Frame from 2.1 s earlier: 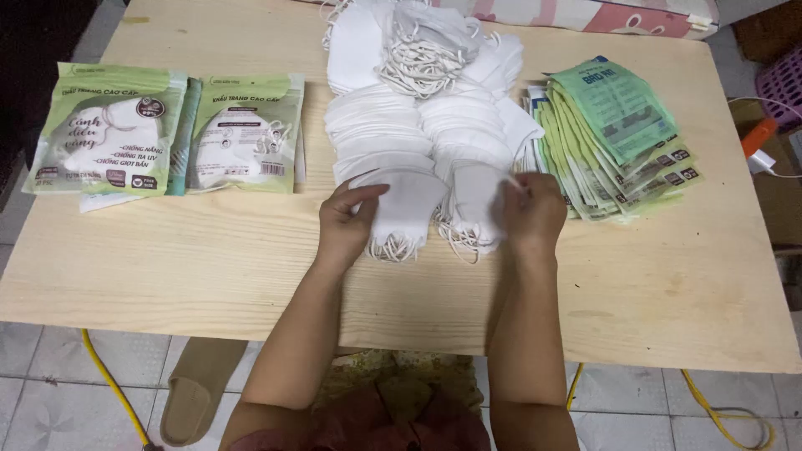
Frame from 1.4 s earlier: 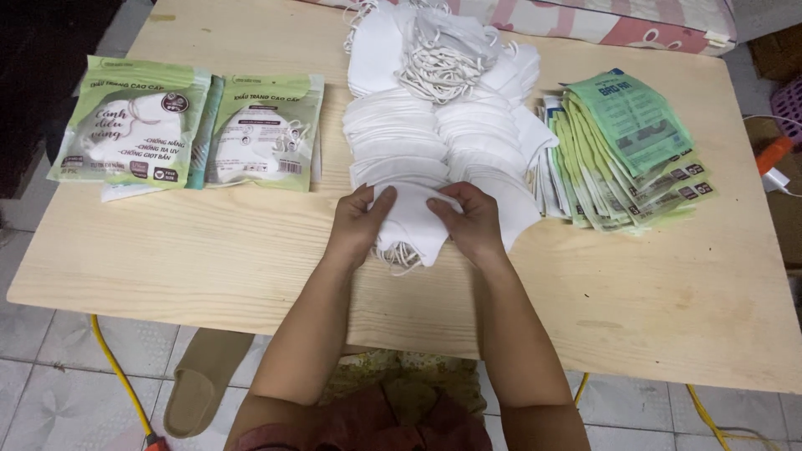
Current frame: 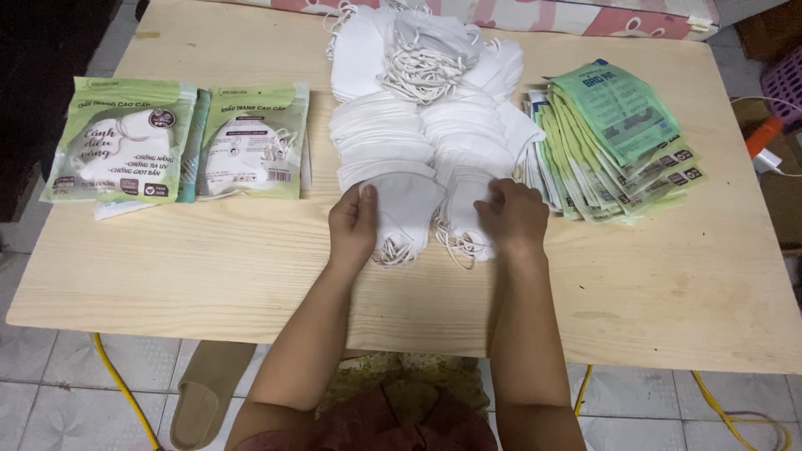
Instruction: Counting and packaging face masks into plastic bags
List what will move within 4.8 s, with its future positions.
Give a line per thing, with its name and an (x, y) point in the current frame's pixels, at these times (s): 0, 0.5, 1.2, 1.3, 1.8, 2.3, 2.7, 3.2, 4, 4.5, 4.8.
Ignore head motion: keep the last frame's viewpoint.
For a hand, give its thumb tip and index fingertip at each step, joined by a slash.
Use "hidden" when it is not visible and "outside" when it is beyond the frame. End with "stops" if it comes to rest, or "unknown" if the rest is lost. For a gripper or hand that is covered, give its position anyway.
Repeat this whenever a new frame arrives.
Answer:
white face mask: (470, 210) (475, 210) (421, 234) (420, 229) (415, 221) (411, 223) hidden hidden hidden hidden hidden
white face mask: hidden hidden hidden hidden (473, 214) (500, 204) (423, 240) (420, 235) (416, 221) (415, 224) hidden
white face mask: hidden hidden hidden hidden hidden hidden hidden hidden (472, 205) (492, 202) (423, 236)
left hand: (367, 189)/(380, 182) (369, 189)/(383, 185) (400, 206)/(413, 198) (395, 204)/(409, 196) (382, 197)/(395, 192) (378, 198)/(391, 193) (388, 200)/(403, 196) (387, 196)/(404, 195) (380, 196)/(379, 171) (386, 206)/(394, 194) (404, 209)/(408, 204)
right hand: (478, 204)/(493, 188) (499, 188)/(521, 179) (424, 212)/(438, 195) (449, 191)/(460, 181) (484, 210)/(501, 191) (533, 180)/(548, 182) (435, 209)/(445, 198) (430, 207)/(443, 189) (477, 206)/(497, 192) (500, 196)/(526, 178) (428, 226)/(441, 194)

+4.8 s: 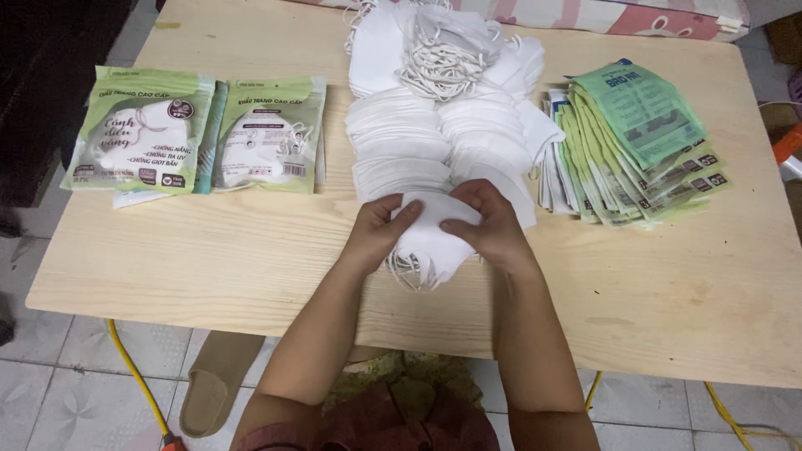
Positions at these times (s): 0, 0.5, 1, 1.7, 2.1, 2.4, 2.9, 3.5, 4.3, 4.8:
white face mask: hidden (484, 201) (484, 201) (486, 200) (485, 200) (485, 204) (457, 228) (438, 235) (429, 221) (432, 223)
white face mask: hidden hidden hidden hidden hidden hidden hidden hidden (477, 196) (504, 179)
left hand: (418, 205)/(422, 201) (403, 197)/(406, 192) (396, 194)/(406, 196) (404, 197)/(408, 193) (403, 195)/(408, 193) (404, 195)/(409, 193) (404, 194)/(413, 193) (427, 207)/(431, 198) (398, 199)/(402, 181) (407, 209)/(413, 197)
right hand: (442, 224)/(456, 191) (489, 206)/(511, 182) (490, 207)/(506, 192) (489, 206)/(506, 190) (504, 192)/(510, 189) (494, 198)/(501, 187) (474, 198)/(480, 187) (450, 206)/(456, 202) (488, 198)/(500, 189) (524, 177)/(551, 158)

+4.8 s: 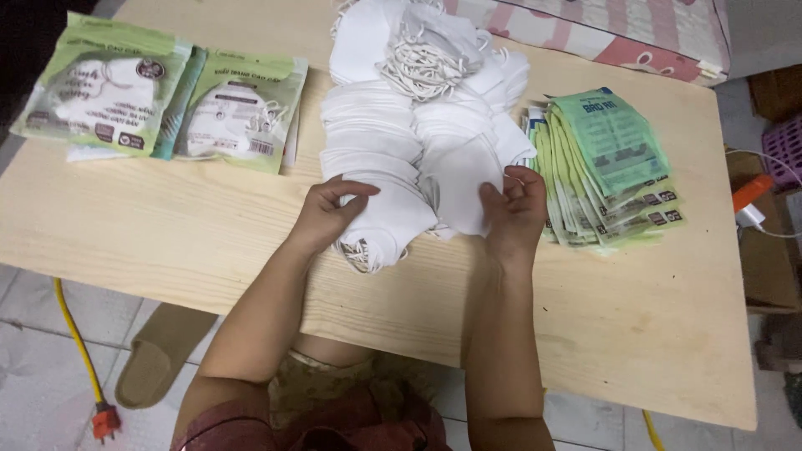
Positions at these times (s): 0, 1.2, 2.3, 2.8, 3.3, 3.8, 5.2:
white face mask: (465, 185) (371, 211) (368, 227) (360, 227) (393, 245) (367, 213) (376, 204)
left hand: (366, 200)/(374, 189) (354, 175)/(365, 181) (356, 187)/(367, 195) (355, 185)/(368, 193) (361, 196)/(372, 204) (339, 186)/(341, 181) (346, 176)/(349, 175)
right hand: (485, 186)/(512, 172) (388, 184)/(394, 172) (366, 203)/(372, 180) (367, 194)/(365, 189) (394, 215)/(399, 201) (430, 180)/(428, 176) (457, 199)/(474, 178)

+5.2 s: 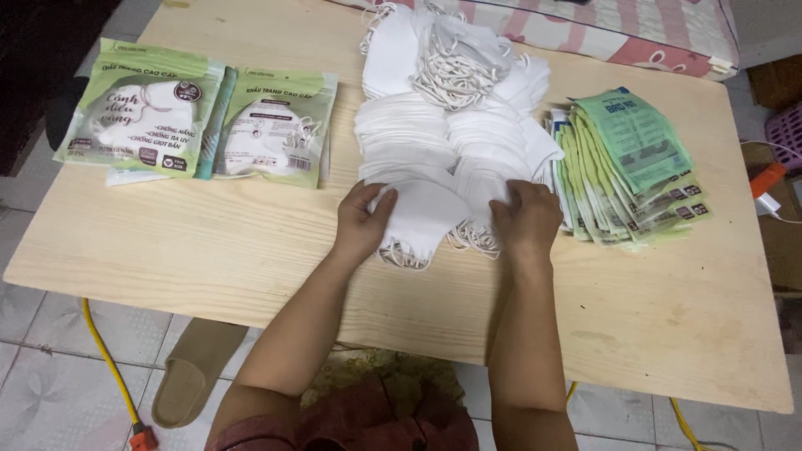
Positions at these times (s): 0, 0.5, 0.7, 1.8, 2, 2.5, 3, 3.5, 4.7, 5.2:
white face mask: (482, 195) (499, 193) (435, 233) (425, 234) (423, 225) (415, 223) (416, 222) (416, 223) hidden hidden
white face mask: hidden hidden hidden hidden (481, 194) (482, 206) (476, 204) (478, 207) (424, 238) (421, 225)
left hand: (392, 191)/(394, 190) (386, 188)/(391, 179) (392, 195)/(402, 187) (400, 199)/(415, 191) (382, 186)/(396, 179) (391, 198)/(396, 178) (392, 195)/(398, 180) (391, 194)/(397, 183) (397, 196)/(412, 190) (392, 194)/(400, 182)
right hand: (495, 206)/(511, 184) (519, 191)/(541, 187) (452, 218)/(467, 206) (454, 202)/(452, 185) (488, 200)/(510, 173) (498, 192)/(512, 188) (497, 189)/(503, 184) (485, 205)/(505, 182) (431, 222)/(438, 210) (480, 193)/(488, 183)

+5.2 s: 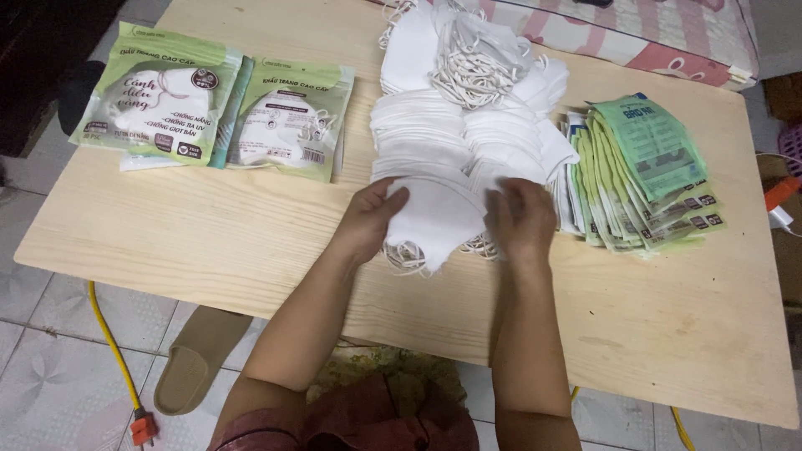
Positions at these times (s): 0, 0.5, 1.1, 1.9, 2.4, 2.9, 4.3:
white face mask: hidden (493, 209) (435, 231) (433, 222) (430, 222) (430, 223) hidden
white face mask: hidden hidden hidden (494, 196) (502, 199) (524, 210) (430, 226)
right hand: (496, 192)/(504, 183) (499, 200)/(514, 196) (434, 221)/(448, 202) (504, 195)/(531, 173) (526, 187)/(542, 185) (552, 186)/(564, 179) (450, 206)/(460, 197)

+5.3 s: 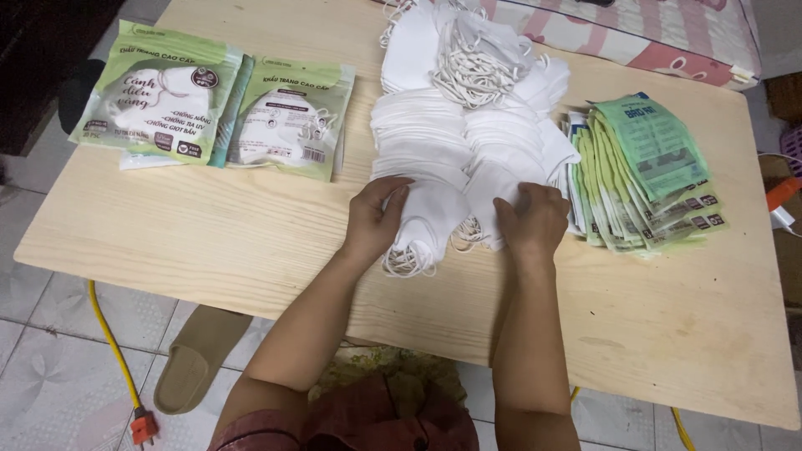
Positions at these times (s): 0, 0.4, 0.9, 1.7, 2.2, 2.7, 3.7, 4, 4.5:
white face mask: (491, 198) (506, 187) (439, 228) (438, 217) (439, 227) (432, 225) hidden hidden hidden
white face mask: hidden hidden hidden (496, 194) (496, 194) (509, 190) (430, 229) (430, 229) (423, 241)
left hand: (403, 188)/(411, 181) (399, 185)/(405, 176) (407, 192)/(418, 185) (401, 195)/(408, 179) (405, 195)/(406, 181) (401, 192)/(408, 178) (406, 194)/(417, 196) (405, 191)/(417, 195) (415, 204)/(418, 210)
right hand: (497, 202)/(522, 189) (527, 183)/(549, 183) (456, 214)/(468, 192) (497, 204)/(524, 182) (503, 202)/(523, 185) (545, 182)/(565, 176) (459, 203)/(460, 185) (461, 202)/(458, 195) (451, 203)/(449, 203)

